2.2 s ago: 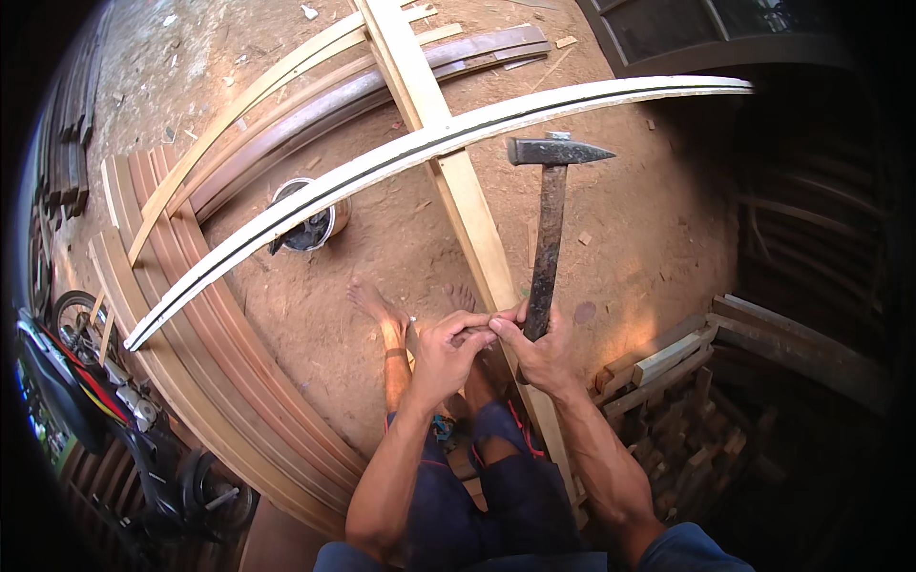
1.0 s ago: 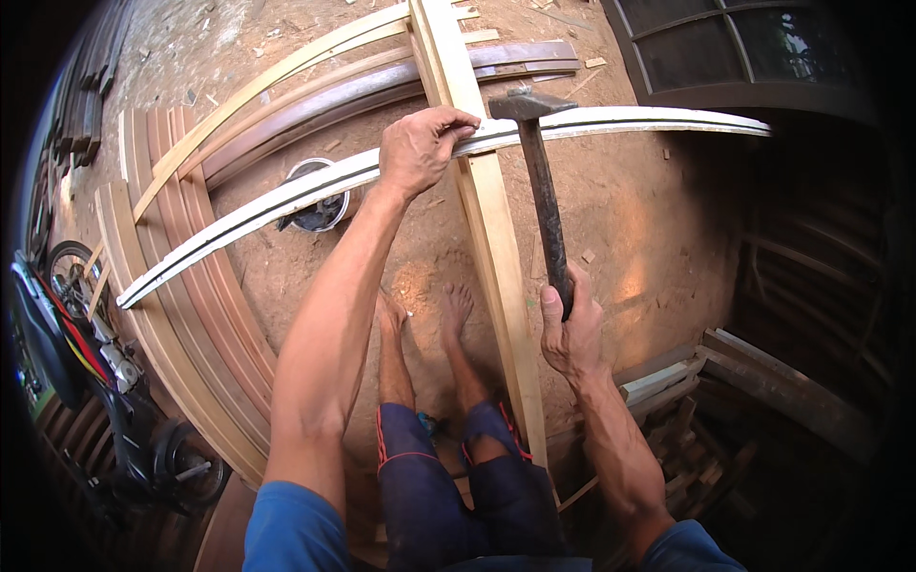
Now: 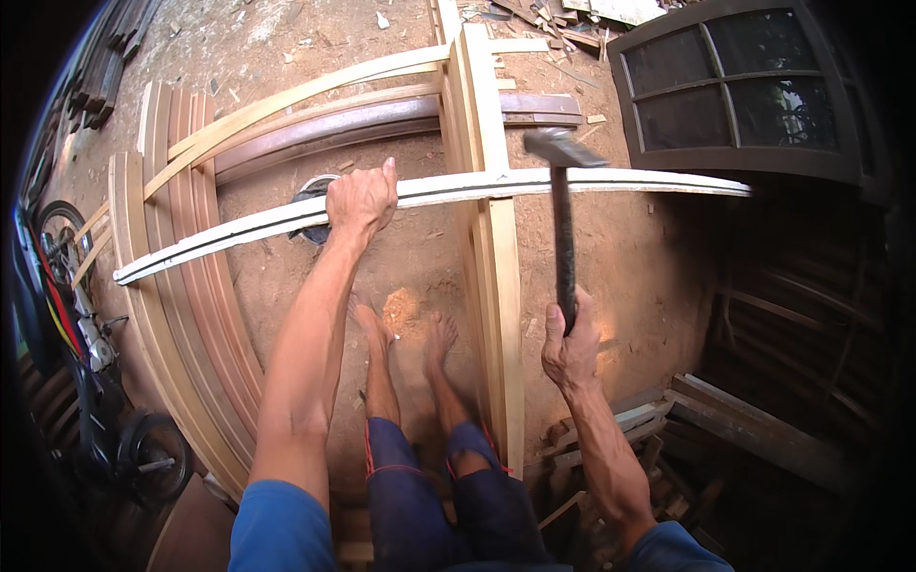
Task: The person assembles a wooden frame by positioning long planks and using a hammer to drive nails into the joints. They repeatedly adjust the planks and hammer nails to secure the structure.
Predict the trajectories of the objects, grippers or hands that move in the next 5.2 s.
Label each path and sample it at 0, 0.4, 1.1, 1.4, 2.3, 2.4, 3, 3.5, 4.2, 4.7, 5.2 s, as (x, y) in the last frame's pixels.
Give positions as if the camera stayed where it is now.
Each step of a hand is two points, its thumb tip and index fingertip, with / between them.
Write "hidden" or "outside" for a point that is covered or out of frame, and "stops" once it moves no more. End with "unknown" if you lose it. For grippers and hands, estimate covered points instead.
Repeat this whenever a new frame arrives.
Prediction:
hammer with dark handle: (563, 217) (645, 251) (637, 279) (652, 268) (576, 254) (576, 250) (581, 258) (579, 262) (574, 258) (571, 250) (366, 405)
left hand: (390, 162)/(374, 196) (393, 163)/(377, 195) (394, 164)/(377, 195) (393, 163)/(378, 195) (492, 159)/(487, 180) (497, 159)/(489, 185) (309, 224)/(312, 225) (319, 228)/(316, 228) (296, 214)/(299, 216) (202, 381)/(208, 378) (229, 460)/(232, 454)
right hand: (552, 305)/(563, 285) (556, 308)/(566, 294) (543, 305)/(550, 299) (545, 294)/(554, 296) (536, 267)/(529, 269) (538, 268)/(527, 269) (544, 276)/(533, 279) (547, 276)/(535, 281) (540, 272)/(525, 275) (524, 264)/(516, 277) (325, 450)/(341, 431)

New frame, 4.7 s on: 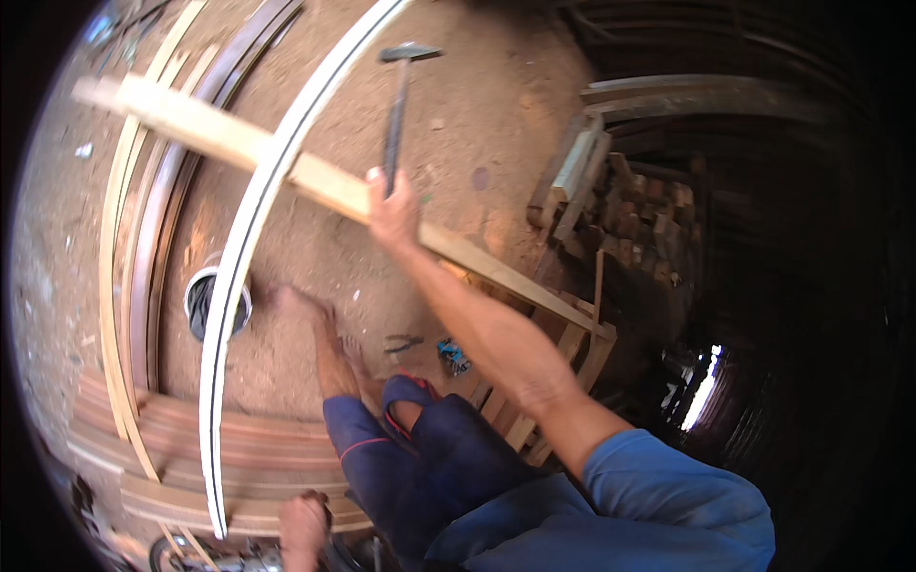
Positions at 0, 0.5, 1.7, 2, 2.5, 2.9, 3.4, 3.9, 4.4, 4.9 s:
hammer with dark handle: (396, 117) (402, 392) (386, 460) (377, 471) (302, 493) (247, 538) (234, 535) (235, 539) (222, 549) (239, 529)
left hand: (325, 510)/(323, 502) (394, 513)/(390, 508) (222, 535)/(219, 531) (213, 530)/(208, 526) (213, 528)/(208, 523) (212, 527)/(208, 524) (214, 525)/(210, 522) (282, 519)/(272, 519) (296, 508)/(287, 508) (295, 508)/(287, 509)
right hand: (373, 172)/(379, 184) (421, 446)/(412, 419) (414, 477)/(421, 473) (407, 488)/(413, 482) (353, 511)/(350, 497) (292, 543)/(282, 530) (273, 534)/(262, 526) (273, 539)/(267, 531) (275, 548)/(268, 543) (277, 531)/(276, 526)

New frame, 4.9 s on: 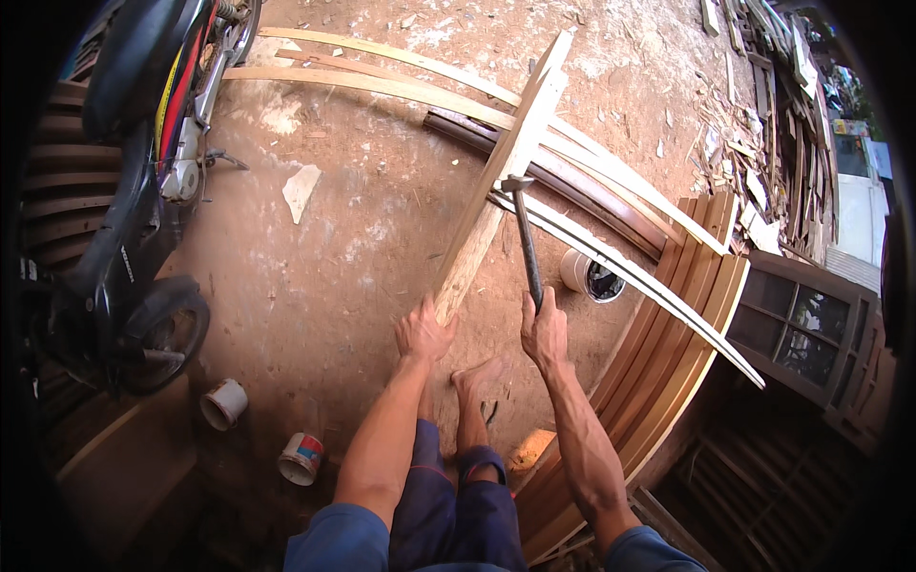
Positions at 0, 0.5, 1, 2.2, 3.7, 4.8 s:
hammer with dark handle: (525, 239) (583, 234) (516, 242) (518, 244) (395, 433) (446, 450)
left hand: (455, 313)/(427, 293) (455, 318)/(428, 296) (455, 317)/(427, 295) (453, 314)/(425, 295) (405, 298)/(419, 264) outside
right hand: (527, 302)/(539, 305) (537, 292)/(545, 296) (517, 299)/(526, 302) (513, 299)/(519, 305) (419, 481)/(413, 480) outside

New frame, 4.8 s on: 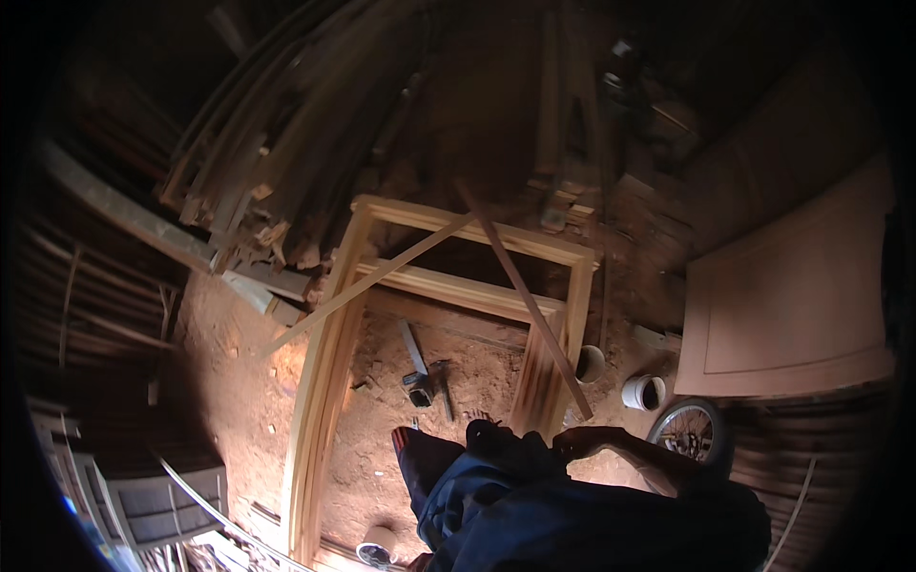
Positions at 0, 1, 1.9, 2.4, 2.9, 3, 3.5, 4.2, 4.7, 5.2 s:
hand saw: hidden (575, 141) (575, 141) (573, 128) (590, 110) (582, 122) (512, 193) (491, 200) (490, 205) (492, 209)
left hand: (431, 539)/(429, 536) (390, 383)/(390, 389) (490, 281)/(487, 288) (490, 269)/(493, 283) (495, 264)/(497, 274) (496, 261)/(497, 271) (503, 260)/(508, 273) stops
right hand: (556, 463)/(557, 457) (635, 406)/(637, 410) (601, 201)/(601, 188) (574, 161)/(572, 146) (605, 141)/(610, 132) (610, 150)/(614, 141) (549, 194)/(543, 190) (520, 204)/(518, 204) (521, 212)/(520, 209) (530, 217)/(527, 214)

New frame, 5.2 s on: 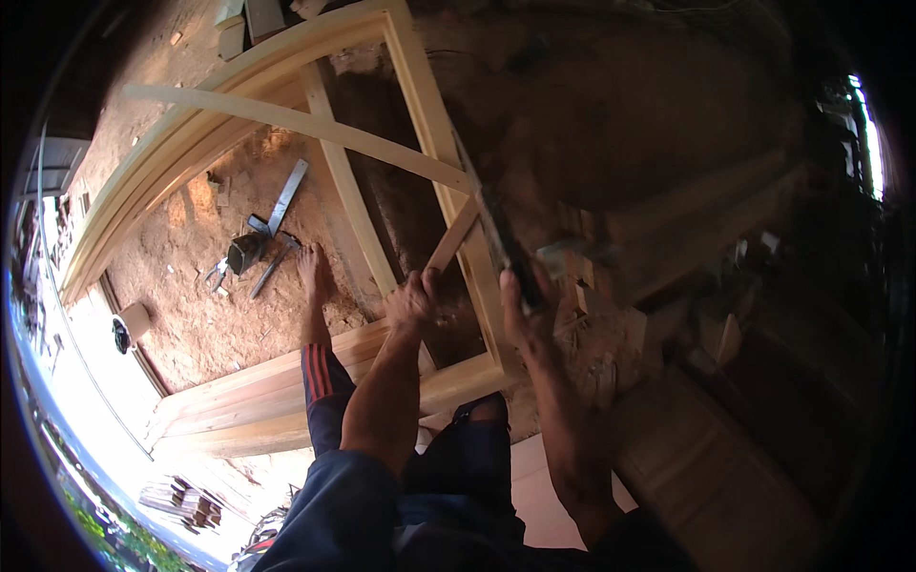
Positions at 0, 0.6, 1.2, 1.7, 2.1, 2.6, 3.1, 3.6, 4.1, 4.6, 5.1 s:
hand saw: (491, 222) (524, 343) (529, 364) (520, 341) (523, 358) (521, 357) (517, 335) (527, 300) (518, 285) (511, 287) (611, 342)
right hand: (508, 302)/(514, 286) (549, 414)/(549, 396) (573, 415)/(553, 398) (525, 417)/(533, 395) (527, 451)/(544, 422) (525, 447)/(536, 413) (513, 417)/(523, 393) (512, 384)/(528, 357) (506, 366)/(522, 342) (504, 388)/(523, 359) (617, 431)/(614, 430)

